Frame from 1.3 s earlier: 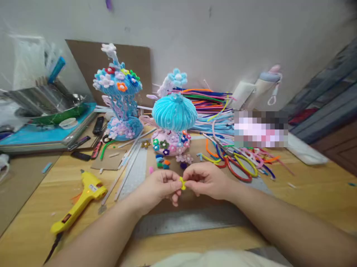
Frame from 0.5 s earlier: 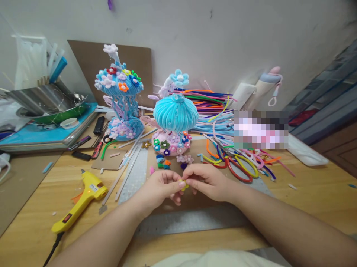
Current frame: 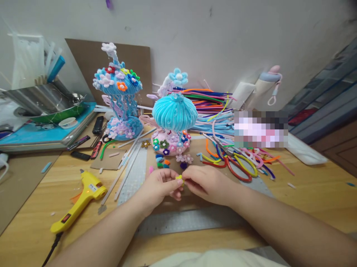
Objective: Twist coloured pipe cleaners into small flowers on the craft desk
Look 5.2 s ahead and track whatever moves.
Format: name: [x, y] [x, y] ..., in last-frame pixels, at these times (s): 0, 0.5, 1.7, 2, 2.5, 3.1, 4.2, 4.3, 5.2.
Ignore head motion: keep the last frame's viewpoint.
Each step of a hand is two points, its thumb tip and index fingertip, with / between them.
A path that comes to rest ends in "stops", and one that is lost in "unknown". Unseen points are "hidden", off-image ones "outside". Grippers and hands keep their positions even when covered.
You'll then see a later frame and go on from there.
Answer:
small yellow pipe cleaner flower: [180, 179] [180, 176] [183, 184] [184, 187] [180, 179] [182, 177] [183, 180] [182, 179] [183, 189]
left hand: [188, 180]/[182, 184] [184, 180]/[183, 183] [190, 187]/[184, 192] [189, 185]/[183, 192] [186, 179]/[181, 183] [187, 179]/[181, 182] [188, 181]/[180, 185] [188, 180]/[181, 185] [189, 184]/[184, 183]
right hand: [187, 183]/[184, 184] [184, 179]/[185, 181] [189, 186]/[186, 190] [186, 183]/[183, 185] [187, 184]/[184, 186] [183, 177]/[186, 179] [183, 182]/[186, 183] [182, 182]/[186, 183] [190, 187]/[187, 191]

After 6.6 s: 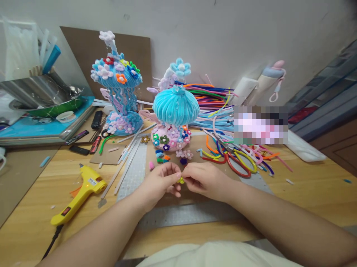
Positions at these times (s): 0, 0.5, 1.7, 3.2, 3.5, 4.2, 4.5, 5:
small yellow pipe cleaner flower: [181, 179] [182, 175] [179, 176] [181, 172] [182, 174] [182, 174] [181, 170] [183, 175]
right hand: [187, 180]/[183, 184] [186, 178]/[186, 180] [186, 181]/[184, 183] [183, 173]/[183, 174] [182, 177]/[183, 179] [183, 169]/[185, 172] [180, 172]/[183, 180] [180, 172]/[184, 183]

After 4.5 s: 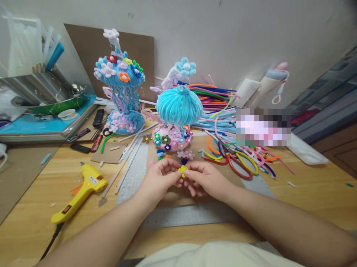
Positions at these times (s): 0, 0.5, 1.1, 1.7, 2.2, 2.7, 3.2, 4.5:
left hand: [187, 172]/[182, 170] [182, 178]/[183, 179] [183, 177]/[184, 182] [187, 175]/[185, 175] [182, 176]/[181, 177] [181, 177]/[182, 181] [188, 174]/[183, 176] [180, 174]/[183, 177]

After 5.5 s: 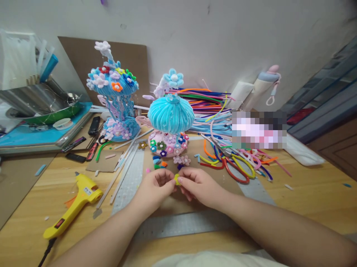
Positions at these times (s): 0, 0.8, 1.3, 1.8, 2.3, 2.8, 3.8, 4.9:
left hand: [180, 181]/[177, 184] [174, 182]/[178, 182] [173, 185]/[179, 187] [177, 181]/[177, 182] stops

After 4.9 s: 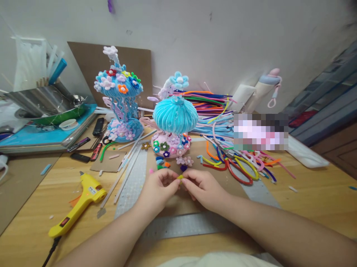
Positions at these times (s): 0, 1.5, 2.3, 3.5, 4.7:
small yellow pipe cleaner flower: [181, 177] [147, 205] [131, 219] [131, 224] [185, 176]
left hand: [184, 182]/[180, 180] [143, 208]/[147, 213] [132, 218]/[128, 222] [125, 223]/[129, 216] [178, 179]/[182, 180]
right hand: [182, 181]/[185, 191] [183, 179]/[181, 180] [182, 180]/[180, 183] [180, 182]/[180, 186] [191, 177]/[187, 177]

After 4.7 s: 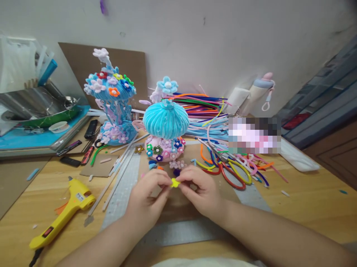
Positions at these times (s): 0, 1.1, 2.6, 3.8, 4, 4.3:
small yellow pipe cleaner flower: [175, 182] [171, 190] [173, 183] [170, 183] [170, 185] [172, 186]
left hand: [167, 186]/[172, 187] [176, 191]/[170, 196] [172, 187]/[171, 190] [175, 184]/[168, 186] [176, 186]/[171, 188] [174, 187]/[173, 193]
right hand: [180, 184]/[177, 184] [177, 192]/[177, 198] [176, 187]/[178, 193] [173, 185]/[174, 188] [174, 187]/[175, 191] [176, 186]/[175, 190]

